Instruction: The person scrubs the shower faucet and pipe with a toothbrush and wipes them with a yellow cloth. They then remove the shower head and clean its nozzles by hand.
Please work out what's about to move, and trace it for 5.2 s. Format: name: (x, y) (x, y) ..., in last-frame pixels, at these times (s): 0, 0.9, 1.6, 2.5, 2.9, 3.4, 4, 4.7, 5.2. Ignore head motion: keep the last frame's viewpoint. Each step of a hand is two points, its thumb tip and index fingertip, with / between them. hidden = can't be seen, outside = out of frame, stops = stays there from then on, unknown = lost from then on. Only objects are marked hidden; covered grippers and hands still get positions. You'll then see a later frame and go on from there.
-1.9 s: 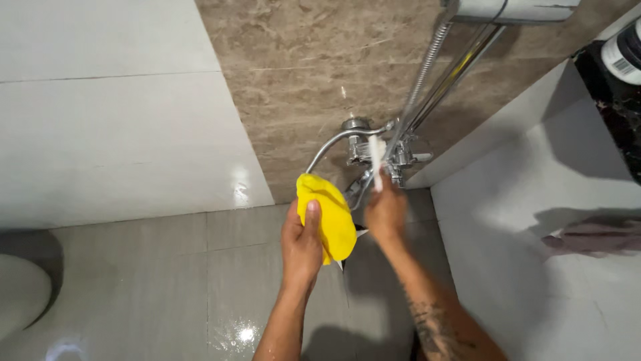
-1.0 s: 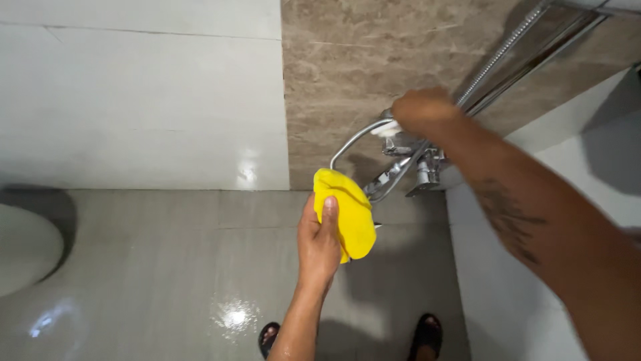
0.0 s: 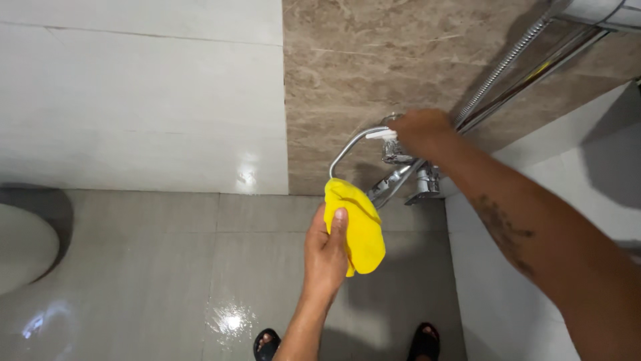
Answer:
yellow cloth: (357, 227) (360, 229) (360, 228) (392, 229) (394, 226) (396, 227) (399, 227) (406, 228) (404, 230)
white toothbrush-style brush: (387, 134) (386, 182) (388, 181) (470, 195) (439, 176) (413, 177) (418, 185) (435, 194) (414, 177)
left hand: (341, 211)/(349, 200) (341, 212)/(352, 202) (344, 212)/(355, 206) (380, 213)/(389, 205) (382, 209)/(387, 201) (383, 210)/(388, 201) (386, 208)/(392, 202) (395, 209)/(397, 200) (392, 211)/(396, 205)
right hand: (404, 132)/(395, 129) (400, 205)/(393, 185) (386, 200)/(375, 210) (491, 206)/(487, 197) (441, 179)/(438, 175) (442, 183)/(437, 180) (440, 192)/(436, 189) (444, 207)/(441, 201) (418, 200)/(415, 200)

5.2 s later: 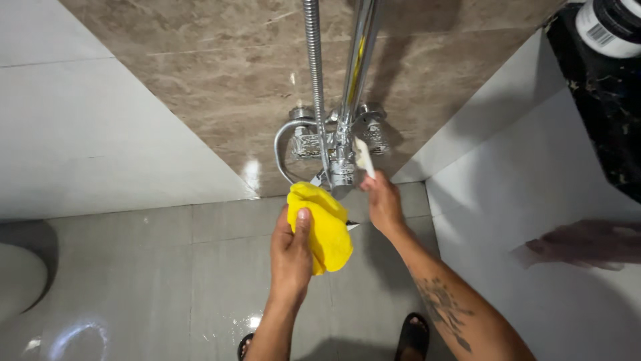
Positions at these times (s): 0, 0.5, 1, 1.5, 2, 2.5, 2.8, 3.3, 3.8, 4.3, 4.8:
yellow cloth: (322, 228) (323, 227) (318, 228) (315, 227) (303, 233) (293, 228) (299, 233) (299, 231) (297, 227) (305, 222) (303, 211)
white toothbrush-style brush: (368, 163) (367, 166) (363, 130) (362, 130) (373, 168) (344, 202) (350, 159) (328, 185) (348, 163) (327, 188) (350, 174)
left hand: (303, 210)/(316, 201) (303, 212)/(318, 206) (299, 213)/(310, 199) (296, 213)/(309, 201) (286, 219)/(298, 209) (279, 220)/(291, 210) (284, 221)/(296, 213) (284, 220)/(294, 209) (283, 216)/(292, 205) (292, 212)/(304, 205) (287, 204)/(290, 193)
right hand: (373, 187)/(372, 187) (388, 183)/(386, 179) (380, 135)/(387, 135) (390, 135)/(401, 137) (391, 179)/(391, 166) (356, 224)/(357, 214) (358, 187)/(357, 188) (349, 191)/(347, 188) (359, 188)/(361, 189) (349, 203)/(345, 195) (354, 185)/(349, 178)

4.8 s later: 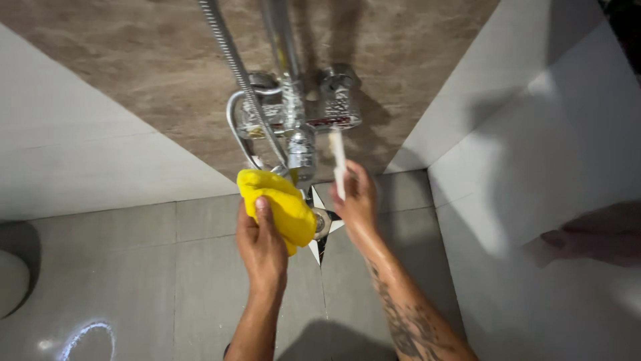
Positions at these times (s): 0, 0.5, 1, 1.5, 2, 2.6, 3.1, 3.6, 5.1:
yellow cloth: (279, 209) (287, 210) (285, 209) (284, 208) (287, 206) (288, 205) (284, 199) (284, 200) (265, 229)
white toothbrush-style brush: (340, 165) (341, 174) (325, 185) (320, 161) (320, 167) (353, 165) (320, 161) (319, 153) (331, 202)
left hand: (259, 200)/(266, 187) (263, 199)/(270, 188) (264, 198)/(271, 187) (262, 198)/(269, 186) (264, 197)/(271, 183) (266, 193)/(273, 179) (263, 190)/(269, 175) (268, 187)/(271, 170) (242, 221)/(259, 212)
right hand: (344, 177)/(340, 169) (342, 193)/(340, 187) (351, 198)/(332, 186) (346, 176)/(326, 164) (338, 175)/(331, 167) (366, 178)/(358, 180) (326, 174)/(320, 173) (334, 183)/(340, 166) (379, 203)/(351, 194)

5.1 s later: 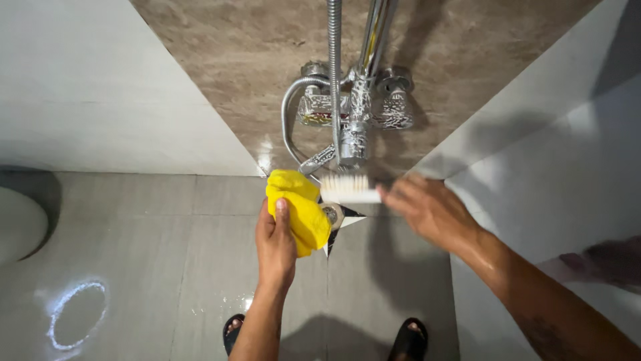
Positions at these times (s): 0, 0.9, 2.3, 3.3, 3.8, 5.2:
yellow cloth: (299, 211) (295, 208) (255, 213) (270, 208) (370, 202) (545, 176)
white toothbrush-style brush: (363, 194) (360, 152) (310, 188) (382, 173) (535, 205) outside
left hand: (280, 200)/(295, 194) (277, 199)/(290, 190) (240, 202)/(261, 197) (244, 197)/(271, 187) (355, 182)/(371, 178) (538, 140)/(548, 142)
right hand: (410, 199)/(383, 188) (394, 177)/(386, 163) (330, 208)/(333, 204) (410, 205)/(409, 190) (512, 248)/(514, 231) outside

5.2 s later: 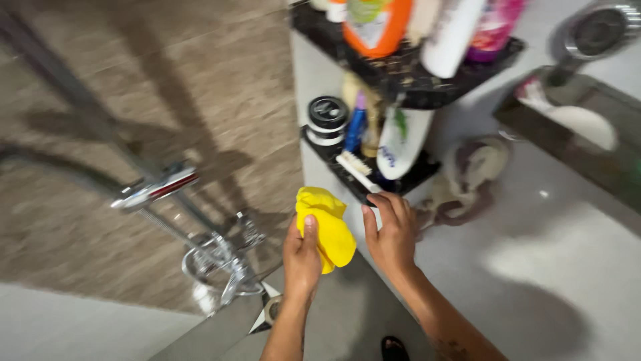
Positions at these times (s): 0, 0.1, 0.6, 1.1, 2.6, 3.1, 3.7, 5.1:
yellow cloth: (327, 228) (313, 242) (266, 291) (299, 290) (271, 230) (249, 244) (260, 238) (261, 227)
left hand: (308, 217)/(321, 209) (296, 232)/(308, 224) (255, 292)/(261, 271) (249, 305)/(244, 291) (268, 324)/(260, 301) (258, 323)/(253, 303) (254, 323)/(251, 304) (257, 307)/(253, 293)
right hand: (366, 209)/(371, 197) (341, 221)/(343, 214) (288, 284)/(280, 270) (319, 267)/(295, 269) (228, 247)/(240, 224) (234, 245)/(252, 242) (258, 241)/(248, 236) (263, 246)/(250, 225)

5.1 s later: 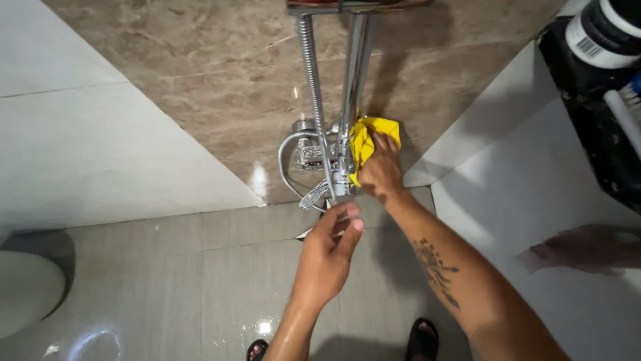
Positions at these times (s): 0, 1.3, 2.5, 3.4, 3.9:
yellow cloth: (369, 142) (378, 138) (365, 166) (351, 173) (351, 186)
left hand: (359, 225)/(355, 208) (354, 226)/(341, 203) (355, 230)/(343, 210) (332, 227)/(321, 208) (329, 231)/(321, 215)
right hand: (361, 163)/(358, 135) (376, 137)/(388, 132) (351, 168)/(354, 157) (340, 200)/(341, 175) (332, 220)/(332, 217)

